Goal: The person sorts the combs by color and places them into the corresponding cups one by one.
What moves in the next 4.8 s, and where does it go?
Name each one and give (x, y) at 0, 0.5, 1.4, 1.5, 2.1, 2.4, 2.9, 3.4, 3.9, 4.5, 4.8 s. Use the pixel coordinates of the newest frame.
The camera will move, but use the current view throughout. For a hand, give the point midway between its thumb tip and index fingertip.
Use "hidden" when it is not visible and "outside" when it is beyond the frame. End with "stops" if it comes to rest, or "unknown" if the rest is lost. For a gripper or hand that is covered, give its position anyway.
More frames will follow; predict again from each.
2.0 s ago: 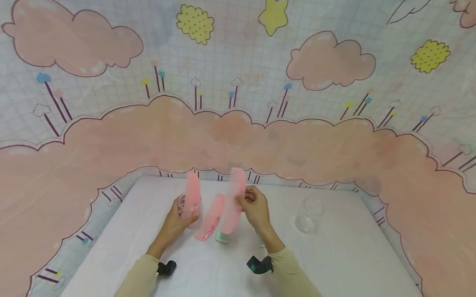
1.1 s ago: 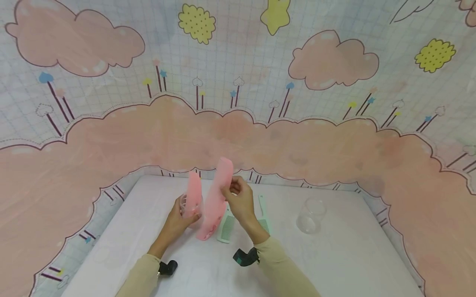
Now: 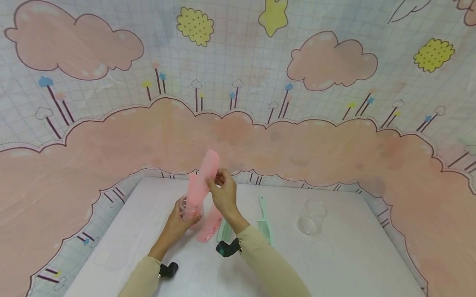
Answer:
pink comb: (203, 178) (198, 181) (192, 190) (192, 190) (192, 193) (192, 194) (192, 194) (192, 194) stops
right hand: (205, 176) (197, 179) (191, 187) (191, 188) (190, 193) (190, 195) (192, 191) (191, 192) (189, 192) (191, 194) (196, 192)

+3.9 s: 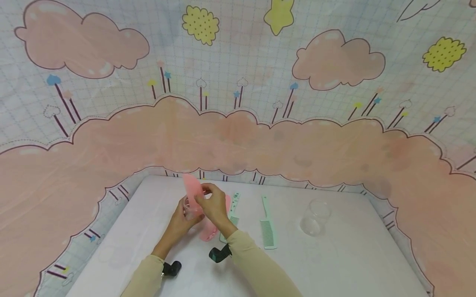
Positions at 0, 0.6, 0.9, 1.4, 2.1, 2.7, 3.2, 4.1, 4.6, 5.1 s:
pink comb with flower print: (210, 230) (210, 230) (210, 230) (210, 230) (210, 230) (210, 230) (215, 216) (214, 216) stops
right hand: (193, 191) (195, 192) (200, 191) (208, 193) (216, 201) (214, 207) (217, 207) (216, 204) (214, 203) (214, 207)

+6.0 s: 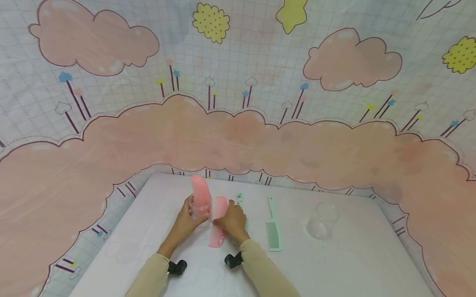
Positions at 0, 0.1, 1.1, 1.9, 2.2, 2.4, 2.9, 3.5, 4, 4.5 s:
pink comb with flower print: (219, 221) (219, 221) (226, 215) (236, 207) (239, 202) (237, 198) (234, 194) (220, 189) (209, 182) (204, 185)
right hand: (217, 211) (217, 211) (225, 204) (235, 198) (237, 194) (236, 192) (234, 190) (221, 188) (210, 182) (205, 182)

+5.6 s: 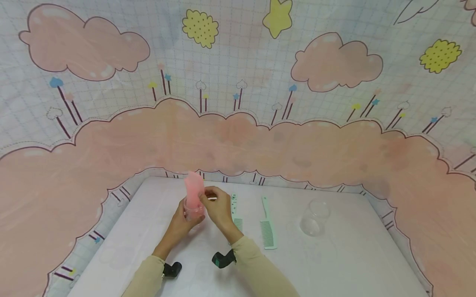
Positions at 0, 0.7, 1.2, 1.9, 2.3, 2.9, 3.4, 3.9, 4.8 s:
pink comb with flower print: (195, 193) (193, 197) (193, 198) (195, 203) stops
right hand: (196, 192) (194, 198) (195, 203) (204, 199) (213, 194) (239, 195) (261, 196) (283, 200) (317, 203)

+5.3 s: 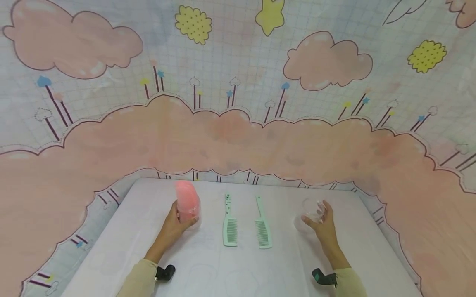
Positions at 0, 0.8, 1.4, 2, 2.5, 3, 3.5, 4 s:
mint green comb with patterned handle: (230, 221) (230, 221) (230, 221) (230, 221) (230, 221) (230, 221) (230, 221) (233, 230)
left hand: (185, 207) (185, 206) (170, 212) (172, 223) (211, 223) (220, 217) (222, 215) (225, 218)
right hand: (309, 208) (298, 212) (298, 213) stops

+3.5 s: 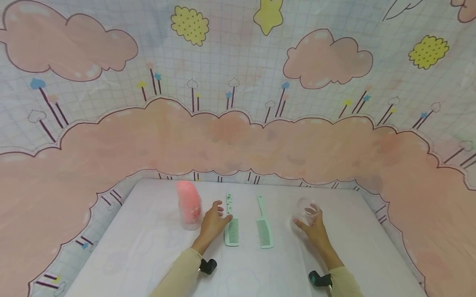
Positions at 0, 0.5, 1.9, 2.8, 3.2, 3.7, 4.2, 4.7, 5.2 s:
mint green comb with patterned handle: (231, 221) (230, 222) (228, 218) (236, 208) (244, 200) (255, 193) (268, 189) (281, 183) (295, 179)
left hand: (222, 209) (226, 212) (225, 210) (232, 202) (240, 195) (252, 189) (264, 185) (278, 180) (290, 176)

